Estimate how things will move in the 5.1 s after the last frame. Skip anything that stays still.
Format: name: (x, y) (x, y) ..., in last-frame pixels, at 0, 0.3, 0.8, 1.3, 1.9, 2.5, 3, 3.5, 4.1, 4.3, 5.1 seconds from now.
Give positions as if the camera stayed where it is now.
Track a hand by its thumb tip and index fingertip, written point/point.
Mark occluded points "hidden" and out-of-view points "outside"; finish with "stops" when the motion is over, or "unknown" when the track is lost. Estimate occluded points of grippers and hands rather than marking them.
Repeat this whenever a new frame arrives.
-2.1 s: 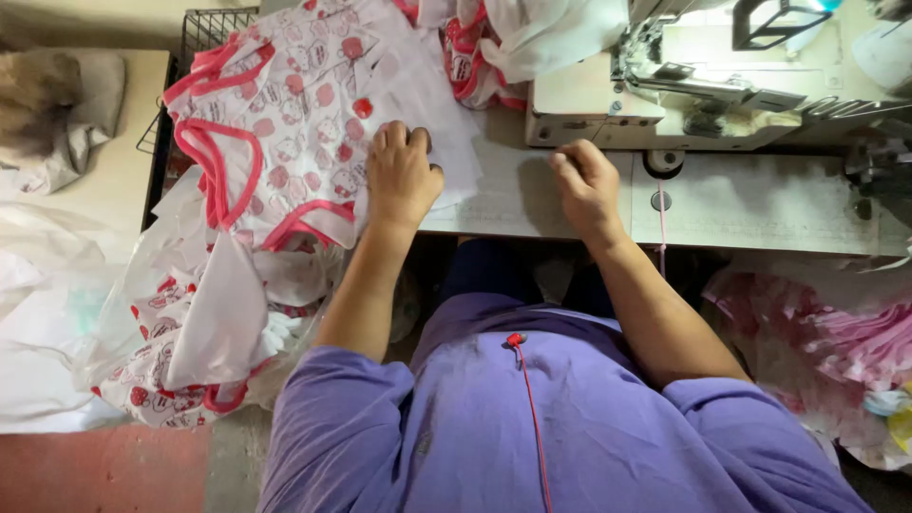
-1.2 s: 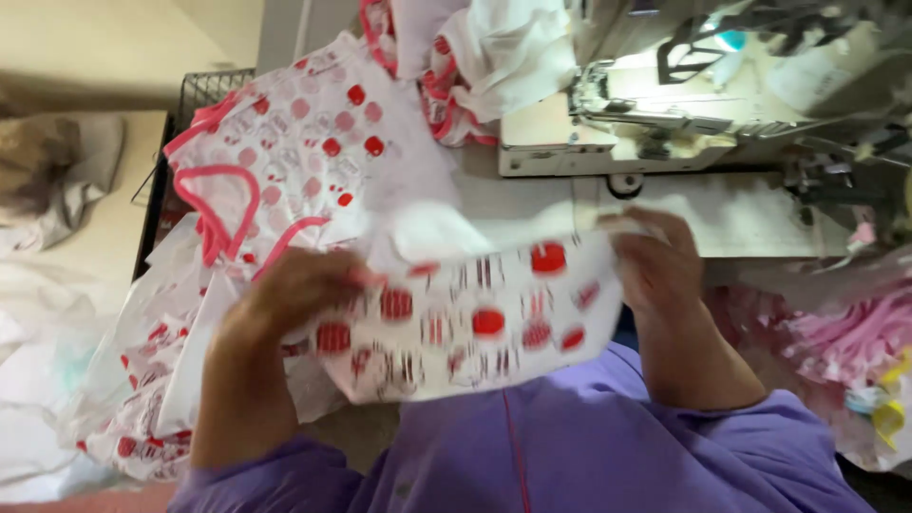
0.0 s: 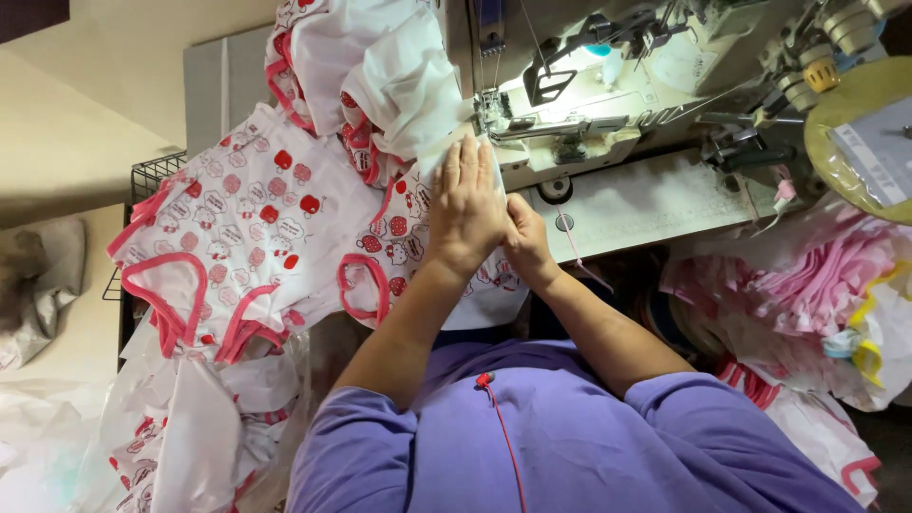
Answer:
white apple-print shirt with pink trim: (420, 242) (417, 236) (453, 223) (437, 197) (433, 187) (444, 174) (428, 142) (409, 124) (404, 104) (394, 108) (381, 79)
left hand: (495, 190)/(486, 146) (503, 171)/(485, 131) (400, 240)/(411, 230) (374, 168)/(386, 159) (442, 261)/(448, 253) (411, 197)/(430, 169) (396, 124)/(409, 107) (497, 188)/(502, 163) (375, 136)/(369, 130) (327, 149)/(344, 127) (266, 285)/(256, 271)
right hand: (498, 205)/(495, 216) (508, 181)/(502, 196) (500, 185)/(497, 197) (499, 182)/(496, 197) (500, 178)/(497, 194) (499, 181)/(499, 196) (499, 180)/(506, 202) (503, 176)/(498, 194) (488, 195)/(488, 206) (485, 204)/(487, 216) (318, 200)/(315, 194)

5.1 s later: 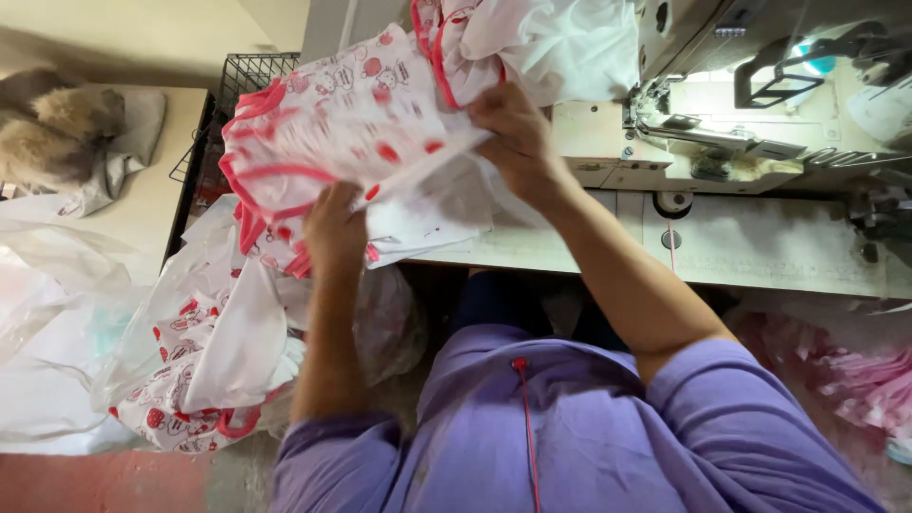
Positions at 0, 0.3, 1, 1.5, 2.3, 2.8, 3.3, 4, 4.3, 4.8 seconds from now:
white apple-print shirt with pink trim: (356, 143) (510, 326) (551, 244) (559, 239) (560, 240) (524, 217) (582, 214) (577, 221) (573, 214) (580, 218)
left hand: (363, 209)/(359, 192) (388, 294)/(403, 276) (636, 143)/(653, 121) (630, 169)/(654, 131) (640, 129)/(651, 137) (656, 182)/(650, 126) (597, 206)/(606, 170) (536, 264)/(558, 241) (541, 233)/(572, 196) (542, 269)/(582, 222)
right hand: (469, 138)/(468, 131) (665, 263)/(648, 247) (631, 167)/(646, 144) (659, 155)/(661, 151) (651, 168)/(634, 184) (637, 192)/(626, 207) (633, 183)/(623, 184) (654, 195)/(634, 211) (629, 193)/(626, 200) (641, 222)/(656, 202)

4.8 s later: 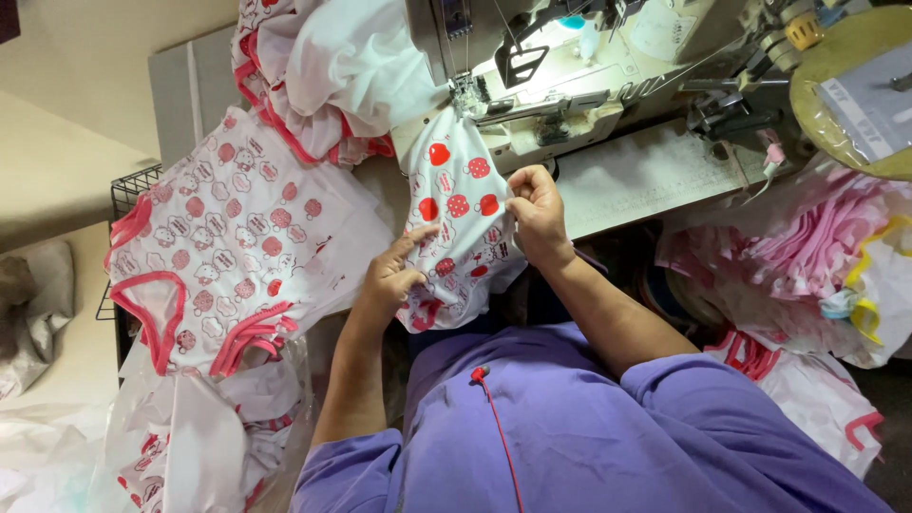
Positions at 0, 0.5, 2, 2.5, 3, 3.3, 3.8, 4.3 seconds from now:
left hand: (423, 286)/(441, 230) (440, 282)/(456, 227) (431, 98)/(432, 66) (417, 95)/(420, 75) (415, 95)/(424, 69) (425, 98)/(421, 92) (409, 95)/(424, 91) (421, 85)/(425, 46)
right hand: (507, 206)/(510, 183) (522, 198)/(517, 179) (756, 69)/(724, 71) unknown

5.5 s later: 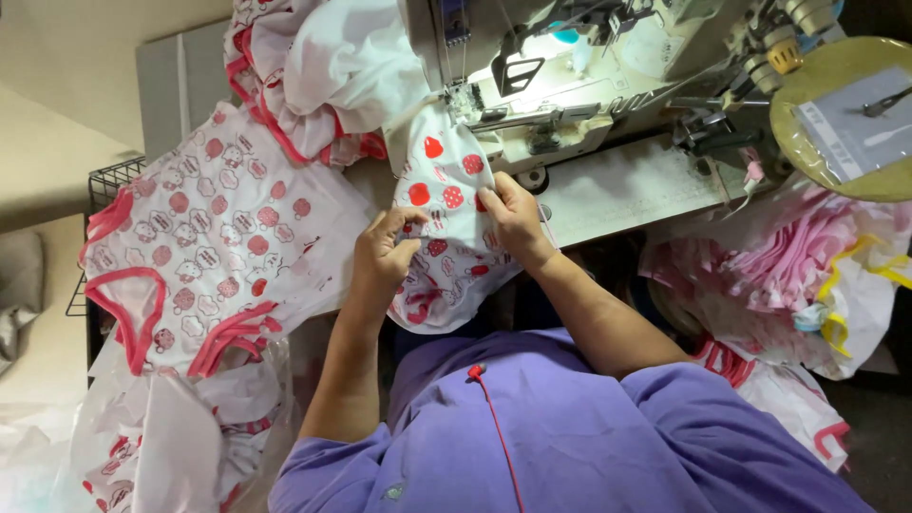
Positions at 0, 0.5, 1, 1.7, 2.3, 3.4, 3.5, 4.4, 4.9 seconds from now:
white apple-print shirt with pink trim: (445, 221) (429, 222) (411, 182) (414, 174) (418, 166) (381, 107) (375, 106) (355, 90) (355, 90)
white apple-print shirt with pink trim: (221, 235) (221, 235) (221, 235) (221, 235) (221, 235) (221, 235) (221, 235) (178, 245) (282, 362)
left hand: (418, 243)/(429, 221) (382, 245)/(390, 234) (337, 162)/(348, 153) (418, 267)/(422, 254) (379, 201)/(396, 168) (453, 163)/(460, 138) (447, 167)/(455, 141) (298, 238)/(294, 228) (251, 420)/(260, 417)
right hand: (481, 189)/(482, 201) (477, 191)/(476, 203) (472, 187)/(474, 197) (471, 169)/(467, 187) (471, 172)/(472, 184) (469, 167)/(478, 191) (473, 168)/(481, 191) (333, 234)/(298, 198) (417, 337)/(431, 336)

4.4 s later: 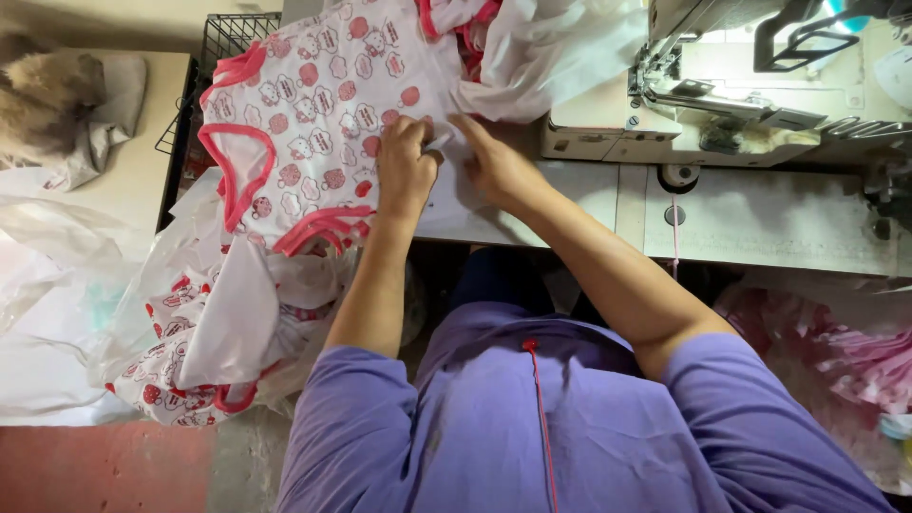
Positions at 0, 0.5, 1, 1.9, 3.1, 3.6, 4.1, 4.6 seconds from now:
white apple-print shirt with pink trim: (335, 121) (491, 298) (604, 216) (630, 226) (599, 180) (623, 168) (622, 141) (668, 124)
left hand: (428, 153)/(428, 142) (371, 326)/(372, 324) (624, 124)/(653, 66) (633, 117)/(644, 99) (665, 141)/(663, 92) (519, 191)/(531, 180) (521, 105)/(539, 92) (615, 149)/(640, 131)
right hand: (466, 162)/(450, 112) (605, 315)/(604, 316) (628, 140)/(650, 86) (649, 149)/(677, 113) (651, 151)/(633, 166) (641, 151)/(632, 164) (641, 151)/(631, 166) (664, 159)/(674, 151)

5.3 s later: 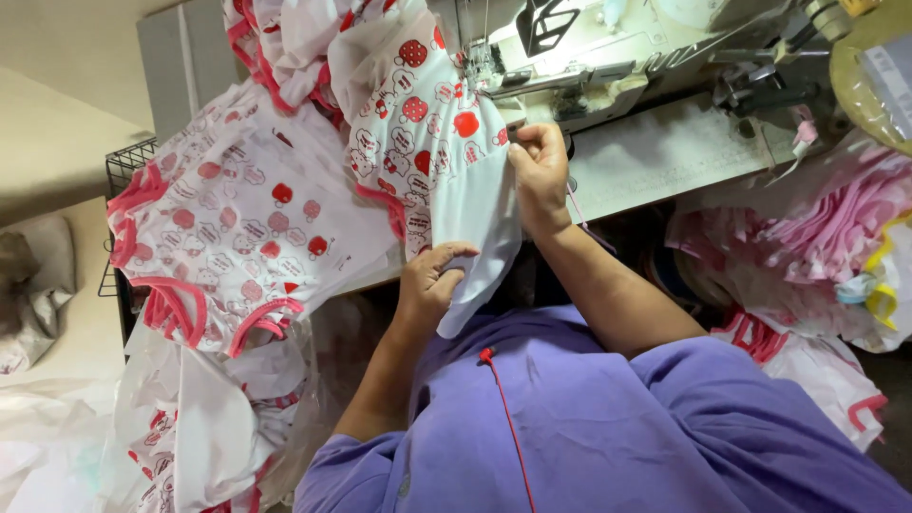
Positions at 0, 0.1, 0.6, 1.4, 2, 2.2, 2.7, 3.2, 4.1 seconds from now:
white apple-print shirt with pink trim: (435, 164) (436, 166) (436, 162) (431, 157) (430, 148) (431, 143) (432, 135) (419, 101) (387, 54)
left hand: (459, 274)/(477, 254) (458, 275)/(477, 254) (451, 274)/(469, 257) (448, 266)/(466, 244) (447, 249)/(463, 220) (447, 241)/(461, 210) (427, 214)/(440, 182) (394, 134)/(411, 110) (418, 100)/(430, 81)
right hand: (517, 143)/(520, 133) (510, 146)/(510, 135) (493, 152)/(490, 161) (491, 150)/(495, 168) (497, 144)/(499, 161) (499, 146)/(500, 158) (499, 145)/(499, 156) (495, 143)/(495, 155) (498, 137)/(503, 162)

